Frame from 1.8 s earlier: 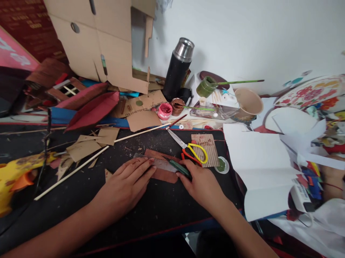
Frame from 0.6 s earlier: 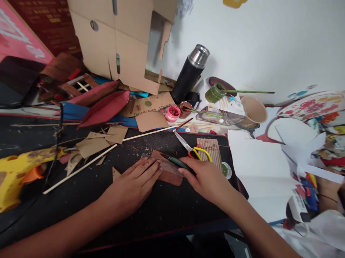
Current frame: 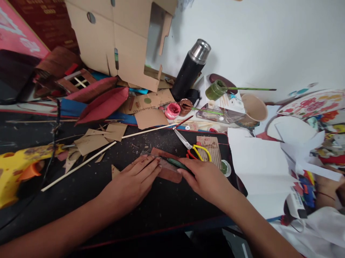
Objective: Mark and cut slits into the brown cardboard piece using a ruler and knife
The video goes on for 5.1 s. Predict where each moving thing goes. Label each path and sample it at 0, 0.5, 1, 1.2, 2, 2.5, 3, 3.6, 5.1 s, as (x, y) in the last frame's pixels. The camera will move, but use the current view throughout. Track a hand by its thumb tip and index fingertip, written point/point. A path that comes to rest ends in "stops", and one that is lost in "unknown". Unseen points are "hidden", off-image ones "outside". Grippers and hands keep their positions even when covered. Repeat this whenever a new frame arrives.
right hand: (180, 170)/(176, 163) (180, 169)/(177, 162) (181, 167)/(180, 165) (181, 167)/(180, 164) (187, 171)/(180, 167) (181, 166)/(182, 165) (185, 168)/(182, 167) (182, 167)/(183, 166) (180, 167)/(181, 165)

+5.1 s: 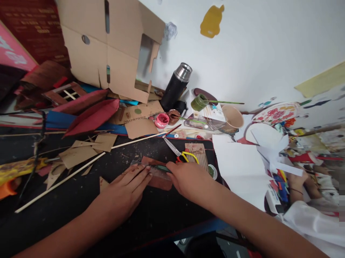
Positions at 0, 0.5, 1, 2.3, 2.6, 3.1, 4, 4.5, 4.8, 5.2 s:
green utility knife: (165, 169) (172, 172) (171, 171) (167, 167) (168, 170) (166, 170) stops

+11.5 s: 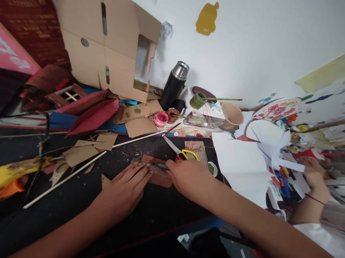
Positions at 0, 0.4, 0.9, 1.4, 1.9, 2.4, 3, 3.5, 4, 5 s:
brown painted cardboard piece: (157, 171) (157, 171) (156, 171) (155, 172) (154, 173) (153, 173) (137, 114) (148, 130) (154, 129) (153, 138)
clear plastic ruler: (153, 168) (153, 169) (154, 171) (154, 175) (146, 185) stops
green utility knife: (165, 167) (168, 167) (174, 163) (178, 167) (180, 171) (179, 170) (160, 164) (156, 159) (152, 162) (152, 162)
left hand: (140, 185)/(152, 173) (141, 184)/(153, 173) (143, 179)/(148, 163) (145, 178)/(150, 164) (145, 167)/(148, 155) (146, 163)/(145, 159) (126, 127)/(119, 124) (137, 137)/(131, 136) (145, 145)/(144, 142) (146, 148)/(141, 148)
right hand: (171, 171)/(172, 169) (167, 170)/(165, 167) (170, 167)/(169, 168) (174, 171)/(171, 167) (176, 173)/(172, 170) (174, 173)/(171, 170) (157, 166)/(157, 160) (156, 156)/(156, 152) (163, 132)/(164, 146) (156, 144)/(159, 155)

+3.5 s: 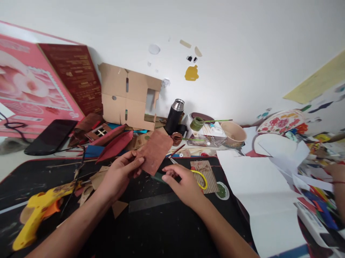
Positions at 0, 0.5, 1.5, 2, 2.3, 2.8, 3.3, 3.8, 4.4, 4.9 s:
brown painted cardboard piece: (155, 152) (159, 151) (159, 159) (158, 159) (158, 159) (161, 158) (161, 158) (159, 160) stops
left hand: (146, 158)/(142, 158) (153, 164)/(151, 163) (154, 168)/(150, 168) (152, 167)/(146, 169) (153, 168)/(147, 170) (150, 166)/(155, 164) (141, 158)/(156, 161) (148, 166)/(151, 163) (151, 170)/(152, 165) (151, 170)/(151, 165)
right hand: (162, 175)/(162, 172) (166, 153)/(168, 165) (161, 163)/(165, 174) (158, 166)/(161, 178) (159, 166)/(161, 176) (163, 163)/(166, 172) (166, 161)/(168, 174) (164, 162)/(168, 174) stops

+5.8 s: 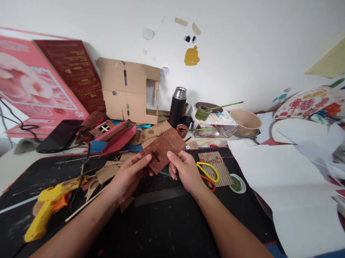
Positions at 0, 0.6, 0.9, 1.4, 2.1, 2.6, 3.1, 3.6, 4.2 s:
left hand: (153, 155)/(157, 154) (156, 157)/(158, 155) (157, 158)/(158, 160) (158, 160)/(160, 161) (158, 160)/(159, 157) (161, 161)/(159, 159) (161, 160)/(159, 159) (160, 160)/(160, 156) (163, 163)/(160, 163)

